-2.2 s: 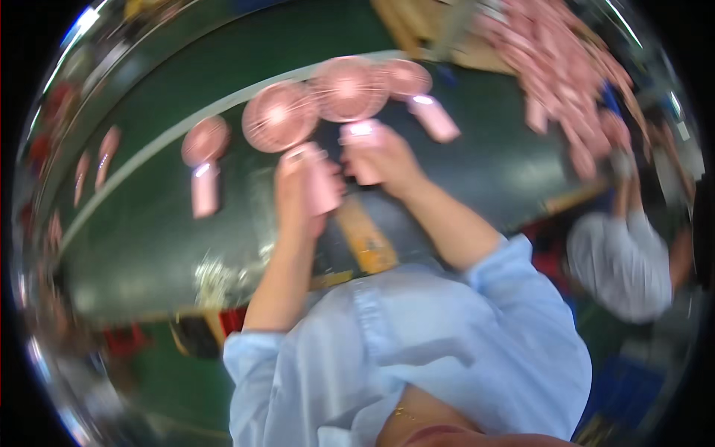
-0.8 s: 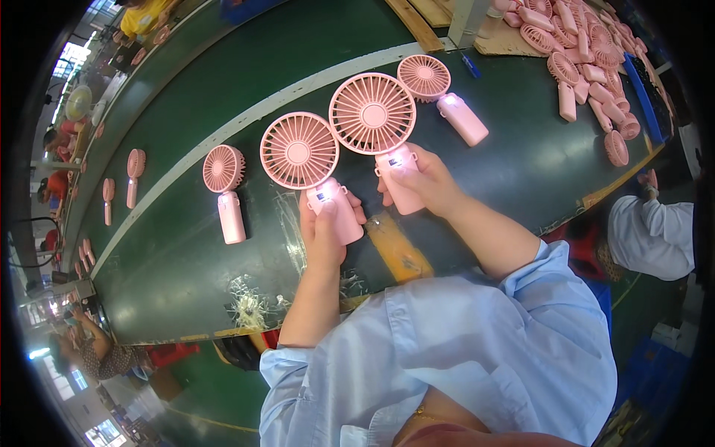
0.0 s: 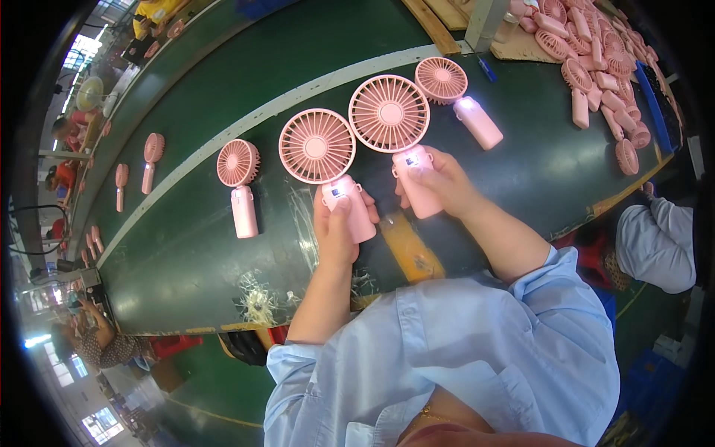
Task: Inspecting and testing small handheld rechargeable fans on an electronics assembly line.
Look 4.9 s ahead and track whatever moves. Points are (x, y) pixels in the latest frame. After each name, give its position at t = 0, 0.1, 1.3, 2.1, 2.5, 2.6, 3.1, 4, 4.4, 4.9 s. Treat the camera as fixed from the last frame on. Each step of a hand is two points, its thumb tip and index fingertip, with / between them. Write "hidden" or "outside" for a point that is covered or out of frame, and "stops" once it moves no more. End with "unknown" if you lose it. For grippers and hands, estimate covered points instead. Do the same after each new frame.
pink handheld fan: (330, 171) (329, 171) (358, 176) (369, 178) (344, 190) (348, 185) (461, 97) hidden hidden hidden
pink handheld fan: (400, 141) (400, 140) (402, 160) (405, 169) (373, 176) (381, 176) (487, 100) hidden hidden hidden
pink handheld fan: (240, 186) (240, 186) (240, 186) (240, 186) (240, 186) (240, 186) (240, 186) (228, 189) (225, 205) (325, 160)
pink handheld fan: (458, 101) (458, 101) (458, 101) (458, 101) (458, 101) (458, 101) (458, 102) (457, 104) (444, 88) (398, 139)
left hand: (344, 197)/(347, 182) (344, 197)/(347, 182) (329, 194)/(374, 197) (342, 194)/(391, 197) (375, 223)/(378, 196) (370, 223)/(376, 195) (353, 216)/(345, 199) (245, 216)/(225, 211) (244, 219)/(246, 202) (339, 185)/(346, 172)
right hand: (411, 170)/(399, 166) (411, 170)/(398, 166) (417, 170)/(387, 178) (416, 183)/(379, 178) (382, 192)/(365, 187) (386, 195)/(366, 187) (492, 109)/(472, 101) (470, 123)/(485, 105) (447, 137)/(449, 121) (409, 166)/(396, 158)

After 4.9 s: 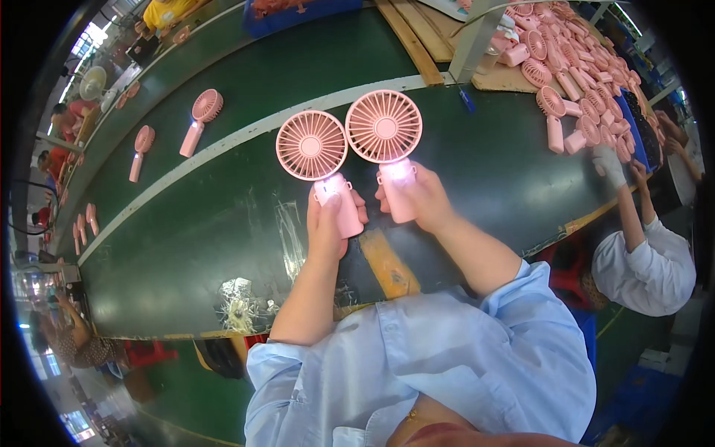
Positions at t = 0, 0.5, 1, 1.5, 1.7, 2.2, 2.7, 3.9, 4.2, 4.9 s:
pink handheld fan: (322, 170) (331, 169) (330, 169) (338, 170) (338, 170) (353, 179) (368, 181) hidden hidden hidden
pink handheld fan: (390, 152) (396, 152) (396, 151) (398, 147) (399, 147) (405, 157) (406, 175) (588, 67) hidden hidden
pink handheld fan: (200, 120) (200, 120) (200, 120) (200, 120) (200, 120) (200, 120) (200, 120) (200, 120) (200, 120) (245, 84)
left hand: (335, 192)/(340, 182) (339, 194)/(344, 186) (340, 193)/(345, 185) (343, 193)/(350, 186) (344, 193)/(350, 186) (319, 189)/(371, 211) (331, 190)/(395, 207) (381, 201)/(383, 203) (350, 170)/(359, 182) (241, 115)/(223, 108)
right hand: (397, 177)/(386, 171) (403, 179)/(390, 171) (402, 179)/(391, 169) (402, 175)/(393, 167) (404, 170)/(393, 167) (428, 163)/(388, 170) (422, 186)/(386, 190) (577, 68)/(576, 70) (435, 114)/(435, 113) (368, 147)/(369, 140)

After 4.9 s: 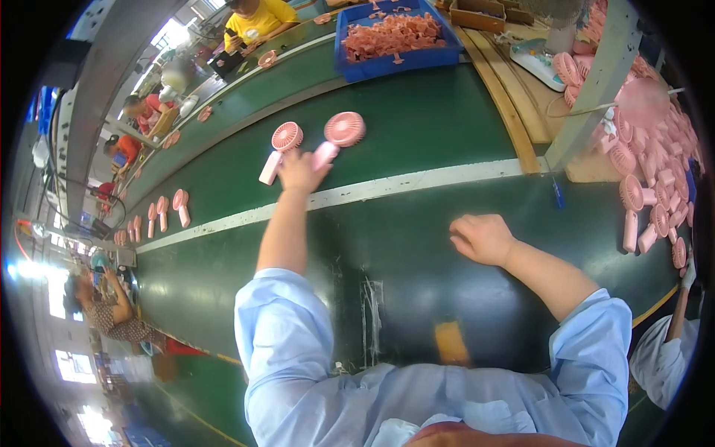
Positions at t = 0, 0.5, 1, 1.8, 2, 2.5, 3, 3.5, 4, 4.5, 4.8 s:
pink handheld fan: (337, 139) (325, 142) (455, 342) (532, 315) (525, 313) (507, 316) (503, 318) (503, 317) (484, 315) (528, 305) (554, 318)
pink handheld fan: (280, 150) (298, 146) (414, 275) (410, 268) (410, 268) (410, 268) (410, 268) (410, 268) (410, 268) (409, 262) (365, 239)
left hand: (330, 168)/(312, 157) (329, 168)/(304, 154) (421, 315)/(406, 285) (458, 284)/(478, 297) (465, 296)/(479, 294) (463, 311)/(472, 292) (468, 307)/(478, 302) (463, 310)/(476, 300) (464, 301)/(472, 298) (411, 296)/(390, 273) (395, 278)/(385, 259)
right hand: (458, 238)/(460, 230) (456, 239)/(459, 231) (435, 315)/(424, 303) (487, 279)/(477, 262) (485, 279)/(475, 263) (477, 290)/(472, 267) (479, 285)/(470, 268) (477, 288)/(470, 269) (469, 292)/(459, 271) (503, 255)/(491, 247) (508, 263)/(506, 246)

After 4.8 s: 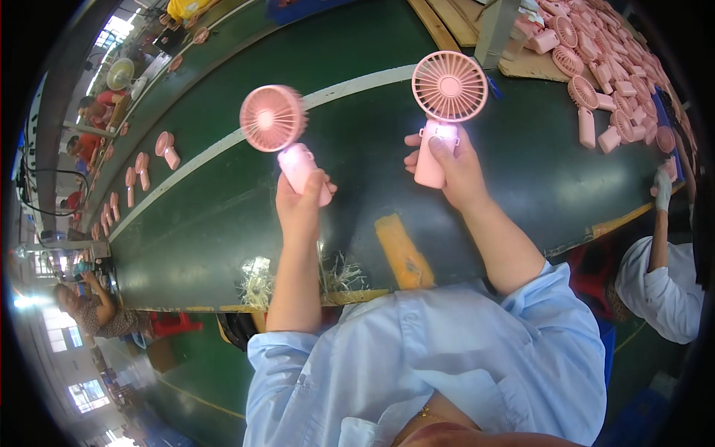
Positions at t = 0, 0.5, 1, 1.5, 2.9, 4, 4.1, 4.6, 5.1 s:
pink handheld fan: (444, 115) (412, 121) (405, 123) (403, 126) (192, 54) stops
pink handheld fan: (285, 141) (351, 161) (344, 161) (345, 159) (209, 226) (354, 194) (376, 195) (441, 125) (611, 68)
left hand: (319, 173)/(311, 160) (359, 187)/(364, 172) (357, 189)/(359, 172) (355, 184)/(360, 170) (222, 242)/(218, 232) (326, 201)/(358, 199) (333, 195)/(386, 212) (368, 185)/(380, 195) (343, 171)/(342, 174)
right hand: (432, 137)/(430, 126) (425, 159)/(414, 156) (421, 167)/(409, 162) (419, 165)/(409, 161) (262, 24)/(268, 29) (356, 230)/(342, 198) (366, 237)/(352, 213) (426, 152)/(424, 136) (599, 82)/(609, 75)

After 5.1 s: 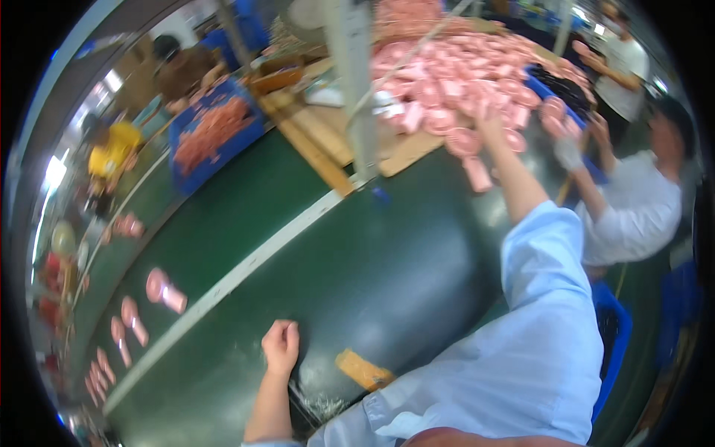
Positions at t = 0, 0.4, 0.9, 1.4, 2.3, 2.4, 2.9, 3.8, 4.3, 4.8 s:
pink handheld fan: (165, 291) (165, 291) (157, 281) (175, 277) (341, 269) (351, 275) (334, 270) (344, 255) (344, 259) (344, 252)
pink handheld fan: (134, 320) (134, 320) (138, 308) (159, 285) (272, 320) (261, 340) (304, 307) (312, 294) (310, 295) (310, 289)
left hand: (295, 323)/(296, 325) (237, 286)/(229, 284) (170, 303)/(158, 308) (188, 292)/(173, 283) (298, 327)/(276, 319) (294, 343)/(277, 335) (325, 313)/(329, 301) (327, 311)/(327, 300) (324, 311)/(325, 301) (324, 306)/(325, 296)
right hand: (475, 120)/(481, 107) (346, 287)/(342, 282) (298, 323)/(292, 317) (291, 320)/(286, 314) (368, 252)/(359, 249) (379, 271)/(364, 258) (360, 270)/(348, 270) (366, 275)/(356, 267) stops

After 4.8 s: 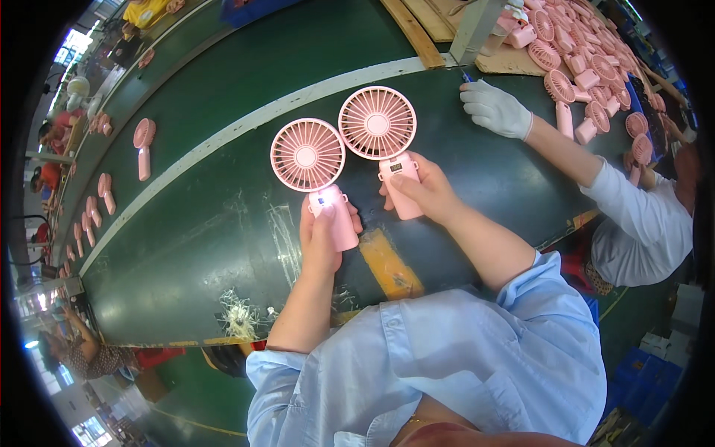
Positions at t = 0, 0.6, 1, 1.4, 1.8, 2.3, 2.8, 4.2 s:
pink handheld fan: (387, 149) (389, 174) (386, 197) (385, 193) (386, 198) (430, 169) (437, 177) (436, 199)
pink handheld fan: (318, 181) (330, 197) (349, 202) (348, 198) (349, 201) (377, 208) (367, 203) (376, 203)
left hand: (330, 206)/(334, 192) (300, 209)/(346, 219) (319, 209)/(377, 213) (319, 216)/(372, 222) (319, 219)/(373, 219) (362, 240)/(389, 231) (353, 234)/(355, 198) (362, 232)/(368, 199)
right hand: (394, 179)/(385, 170) (406, 184)/(375, 188) (395, 211)/(371, 215) (388, 206)/(367, 207) (396, 220)/(367, 209) (440, 196)/(402, 158) (409, 194)/(403, 152) (399, 230)/(412, 164)

